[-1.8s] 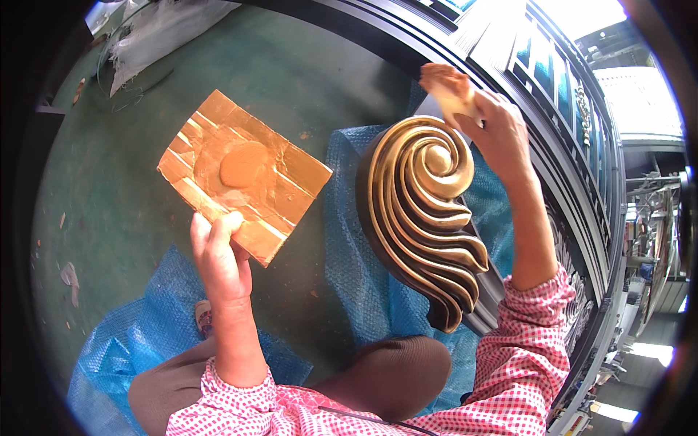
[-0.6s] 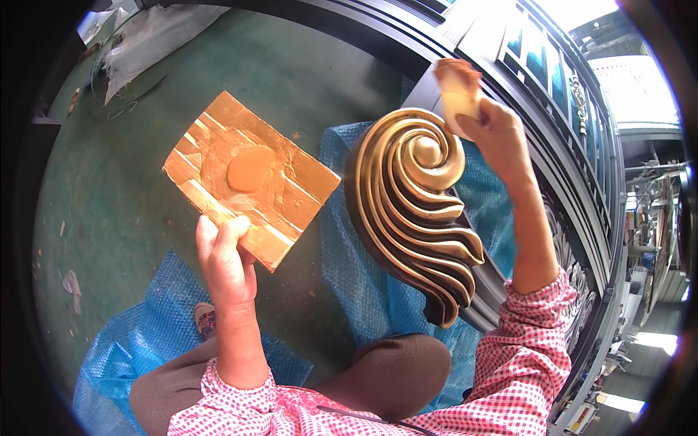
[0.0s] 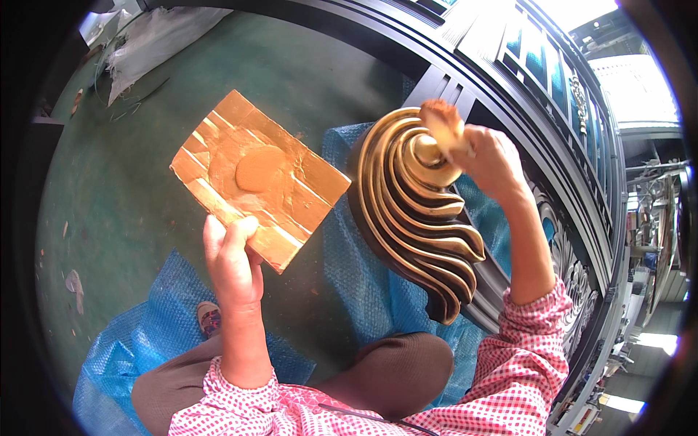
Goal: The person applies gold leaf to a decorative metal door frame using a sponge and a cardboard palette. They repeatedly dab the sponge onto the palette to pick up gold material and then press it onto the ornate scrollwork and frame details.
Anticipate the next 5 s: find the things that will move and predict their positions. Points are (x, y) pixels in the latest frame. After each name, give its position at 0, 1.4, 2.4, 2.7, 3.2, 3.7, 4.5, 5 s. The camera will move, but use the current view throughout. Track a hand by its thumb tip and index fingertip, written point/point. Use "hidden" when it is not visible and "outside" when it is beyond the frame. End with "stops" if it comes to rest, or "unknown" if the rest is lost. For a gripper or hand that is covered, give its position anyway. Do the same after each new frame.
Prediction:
gold-painted cardboard palette: (260, 179) (253, 180) (259, 181) (256, 177) (259, 178) (295, 183) (307, 185) (276, 174)
paint-stained sponge: (445, 129) (407, 156) (397, 147) (381, 170) (416, 152) (428, 146) (401, 153) (421, 187)
left hand: (246, 222)/(240, 198) (242, 220)/(235, 197) (248, 218)/(237, 203) (244, 218)/(238, 196) (244, 218)/(240, 196) (285, 223)/(271, 210) (300, 227)/(288, 214) (267, 211)/(254, 208)
right hand: (453, 153)/(465, 149) (419, 182)/(435, 173) (418, 182)/(431, 175) (399, 195)/(410, 180) (420, 184)/(432, 170) (406, 180)/(417, 151) (407, 190)/(432, 180) (427, 207)/(436, 191)

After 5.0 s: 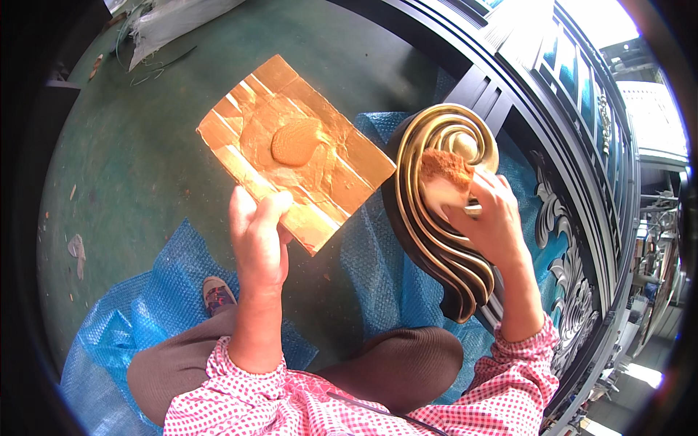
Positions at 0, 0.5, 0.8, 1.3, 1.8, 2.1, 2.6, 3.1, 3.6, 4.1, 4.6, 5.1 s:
gold-painted cardboard palette: (296, 152) (290, 153) (293, 153) (293, 151) (298, 155) (294, 156) (292, 155) (297, 158) (298, 162) (314, 157) (293, 160) (301, 153)
paint-stained sponge: (445, 182) (445, 187) (436, 188) (506, 226) (510, 205) (493, 199) (489, 236) (484, 265) (499, 278) (484, 250) (496, 250) (481, 265)
left hand: (283, 190)/(269, 186) (272, 193)/(263, 175) (275, 193)/(265, 171) (272, 190)/(262, 171) (275, 196)/(267, 168) (267, 197)/(264, 166) (268, 197)/(260, 165) (273, 197)/(268, 163) (271, 201)/(269, 166) (286, 201)/(281, 164) (265, 204)/(259, 170) (275, 197)/(269, 164)
right hand: (448, 204)/(460, 189) (445, 215)/(454, 199) (434, 215)/(448, 199) (496, 239)/(501, 222) (487, 220)/(501, 208) (482, 216)/(494, 205) (475, 252)/(490, 235) (477, 274)/(487, 260) (479, 285)/(495, 268) (471, 266)/(489, 245) (479, 261)/(495, 250) (460, 274)/(479, 251)

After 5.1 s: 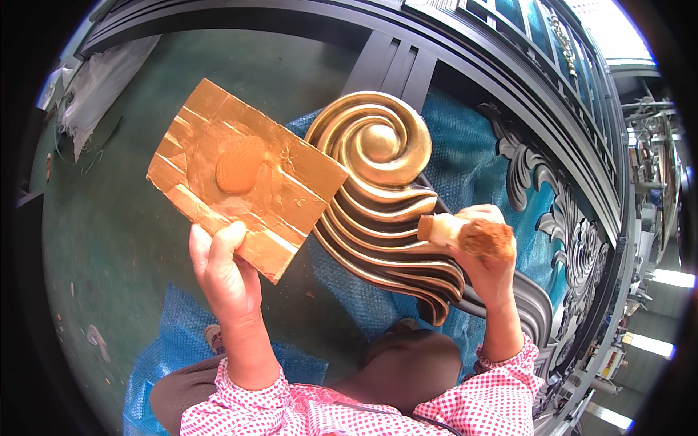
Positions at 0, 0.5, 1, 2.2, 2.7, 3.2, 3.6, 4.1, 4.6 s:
gold-painted cardboard palette: (246, 178) (246, 181) (245, 174) (242, 182) (240, 158) (326, 103) (651, 187) hidden hidden
paint-stained sponge: (467, 234) (476, 222) (411, 216) (449, 194) (429, 197) (365, 352) outside hidden hidden
left hand: (233, 229)/(220, 198) (229, 233)/(221, 200) (229, 223)/(221, 191) (229, 232)/(220, 199) (230, 211)/(218, 180) (307, 187)/(290, 143) (648, 316)/(646, 277) unknown
right hand: (448, 249)/(461, 221) (452, 225)/(468, 205) (431, 206)/(435, 190) (440, 207)/(446, 187) (432, 208)/(444, 193) (395, 377)/(347, 352) outside unknown

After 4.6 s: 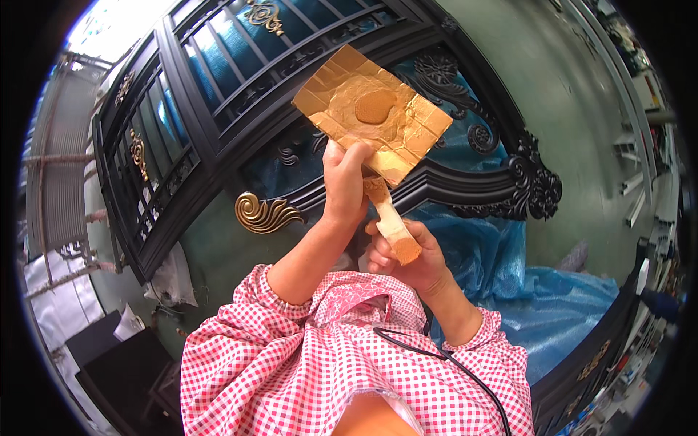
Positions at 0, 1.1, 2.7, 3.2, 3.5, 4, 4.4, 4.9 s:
gold-painted cardboard palette: (372, 113) (579, 167) (615, 254) (629, 227) (636, 205) (639, 188) (644, 193) (646, 178)
paint-stained sponge: (392, 221) (565, 244) (597, 295) (607, 261) (618, 238) (627, 220) (637, 226) (643, 223)
left hand: (367, 142)/(366, 125) (570, 182)/(571, 169) (607, 262)/(611, 254) (623, 234)/(624, 228) (631, 212)/(631, 205) (635, 195)/(635, 189) (643, 201)/(642, 191) (645, 185)/(644, 178)
right hand: (409, 218)/(367, 229) (569, 274)/(577, 274) (599, 316)/(599, 317) (618, 285)/(620, 287) (631, 264)/(634, 264) (632, 227)/(622, 219) (640, 225)/(633, 220) (647, 227)/(639, 217)

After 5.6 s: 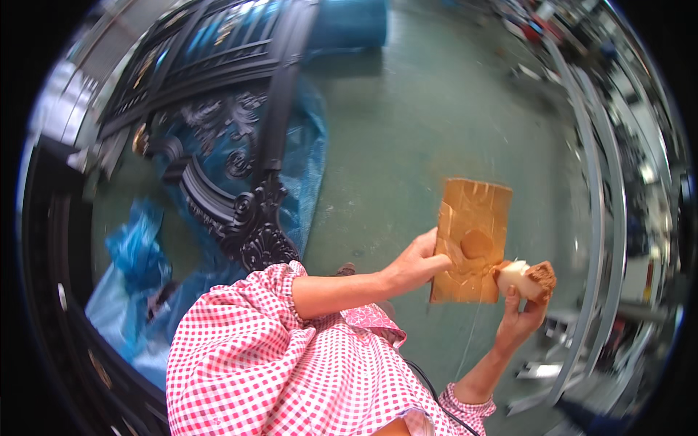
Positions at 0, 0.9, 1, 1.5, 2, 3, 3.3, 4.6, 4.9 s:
gold-painted cardboard palette: (471, 241) (377, 129) (368, 115) (357, 80) (351, 71) (259, 207) (247, 207) (257, 218) (260, 217)
paint-stained sponge: (525, 280) (441, 84) (425, 68) (377, 66) (377, 52) (283, 142) (270, 174) (252, 160) (254, 165)
left hand: (449, 258)/(458, 236) (380, 155)/(372, 144) (367, 140)/(362, 131) (363, 98)/(353, 93) (362, 88)/(351, 88) (275, 220)/(269, 221) (259, 219)/(253, 217) (264, 228)/(257, 225) (266, 226)/(259, 224)
right hand: (511, 285)/(528, 274) (431, 104)/(429, 96) (416, 86)/(415, 79) (390, 69)/(383, 57) (384, 57)/(373, 47) (287, 158)/(281, 151) (275, 176)/(262, 172) (259, 163)/(254, 159) (261, 164)/(254, 161)

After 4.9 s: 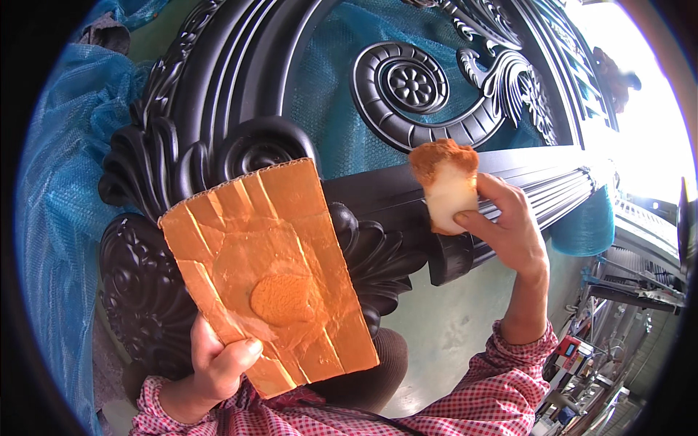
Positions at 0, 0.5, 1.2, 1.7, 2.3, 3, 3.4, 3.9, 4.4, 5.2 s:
gold-painted cardboard palette: (270, 278) (278, 280) (287, 280) (282, 273) (275, 273) (276, 291) (274, 303) (292, 307) (291, 311) (280, 295)
paint-stained sponge: (447, 186) (478, 182) (484, 193) (462, 218) (471, 230) (522, 287) (489, 278) (492, 299) (457, 290) (454, 306)
left hand: (251, 344)/(247, 275) (259, 349)/(258, 280) (267, 349)/(263, 277) (260, 345)/(247, 268) (247, 343)/(242, 257) (238, 350)/(251, 273) (237, 357)/(249, 291) (250, 359)/(265, 296) (251, 365)/(261, 290) (245, 352)/(251, 278)
right hand: (459, 219)/(461, 183) (474, 218)/(475, 183) (478, 234)/(487, 189) (472, 248)/(487, 211) (470, 255)/(492, 227) (482, 284)/(509, 272) (461, 284)/(491, 270) (454, 286)/(477, 280) (430, 279)/(457, 277) (431, 285)/(458, 284)

